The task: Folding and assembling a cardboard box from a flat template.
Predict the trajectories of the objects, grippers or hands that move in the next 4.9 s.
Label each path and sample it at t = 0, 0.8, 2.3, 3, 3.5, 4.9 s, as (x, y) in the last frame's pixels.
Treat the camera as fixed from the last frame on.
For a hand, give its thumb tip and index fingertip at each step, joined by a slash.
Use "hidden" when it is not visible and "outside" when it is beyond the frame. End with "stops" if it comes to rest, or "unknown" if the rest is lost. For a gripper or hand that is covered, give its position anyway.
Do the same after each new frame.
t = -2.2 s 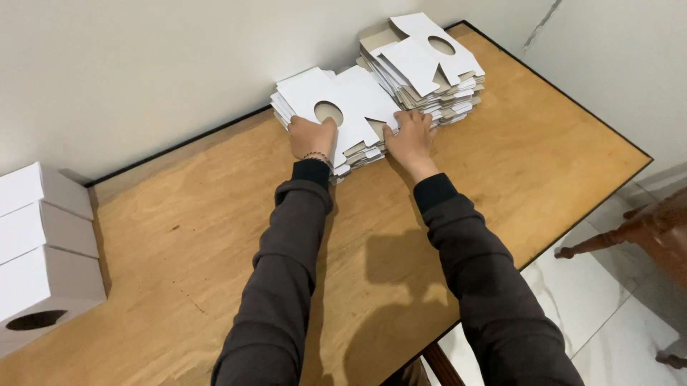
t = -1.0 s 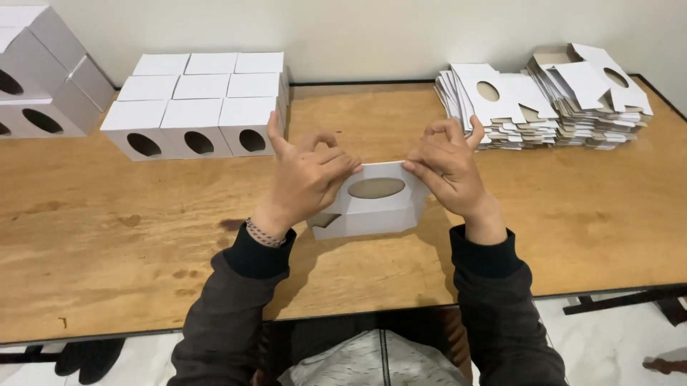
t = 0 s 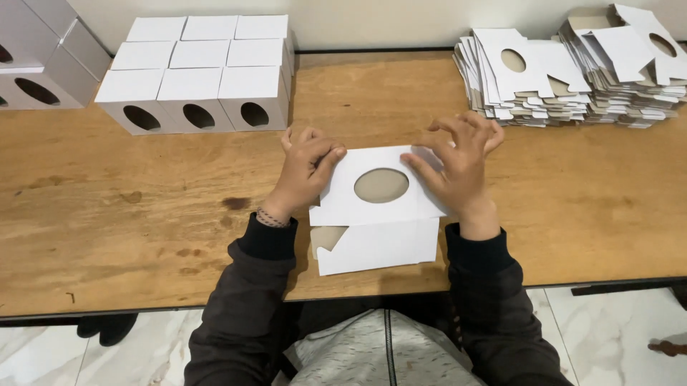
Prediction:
white cardboard box template with oval window: (378, 209) (373, 183) (369, 142) (369, 179) (373, 171) (373, 193)
left hand: (343, 147)/(345, 161) (372, 223)/(368, 189) (322, 158)/(325, 148) (354, 186)/(374, 180) (364, 173)/(368, 174) (367, 187)/(367, 166)
right hand: (404, 154)/(417, 146) (374, 217)/(387, 190) (391, 163)/(409, 132) (380, 180)/(382, 166) (385, 186)/(385, 185) (394, 182)/(398, 173)

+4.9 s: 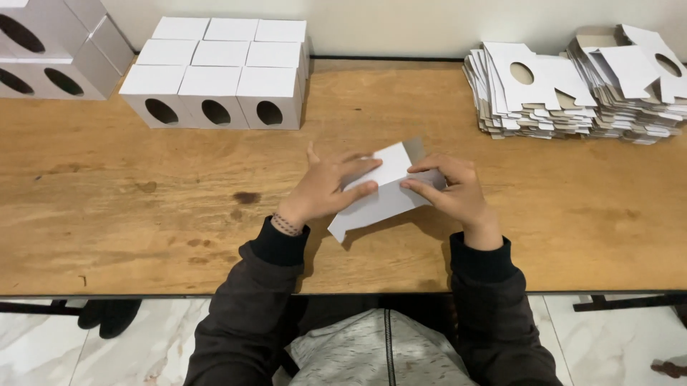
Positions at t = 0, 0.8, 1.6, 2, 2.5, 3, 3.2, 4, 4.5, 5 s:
white cardboard box template with oval window: (384, 191) (387, 194) (381, 153) (376, 157) (372, 159) (382, 202) (382, 196) (387, 178) (394, 183) (387, 181)
left hand: (380, 184)/(379, 166) (374, 190)/(366, 189) (326, 131)/(325, 141) (314, 127)/(318, 139) (315, 129)/(321, 144) (378, 215)/(396, 165) (391, 230)/(395, 171) (392, 189)/(371, 148) (395, 192)/(377, 143) (387, 180)/(361, 141)
right hand: (405, 182)/(410, 173) (403, 188)/(414, 189) (386, 193)/(380, 176) (383, 193)/(385, 170) (376, 216)/(387, 157) (405, 230)/(391, 178) (409, 230)/(395, 180) (407, 174)/(415, 176) (414, 177)/(421, 181) (408, 187)/(415, 189)

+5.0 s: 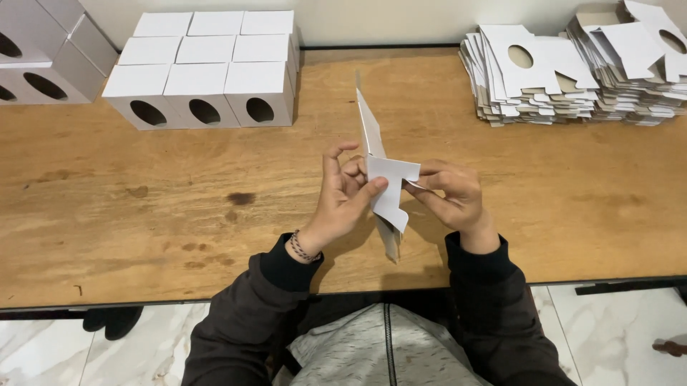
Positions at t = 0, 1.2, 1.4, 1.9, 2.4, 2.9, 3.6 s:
white cardboard box template with oval window: (382, 180) (377, 184) (361, 172) (375, 163) (382, 165) (369, 145) (382, 140)
left hand: (382, 179)/(354, 139) (375, 184)/(356, 162) (364, 177)/(341, 165) (354, 163)/(327, 146) (353, 169)/(324, 136) (344, 163)/(310, 141) (359, 165)/(372, 174)
right hand: (405, 186)/(412, 188) (426, 178)/(446, 160) (393, 214)/(421, 138) (430, 160)/(443, 146) (421, 160)/(416, 160) (378, 195)/(368, 184) (394, 171)/(393, 170)

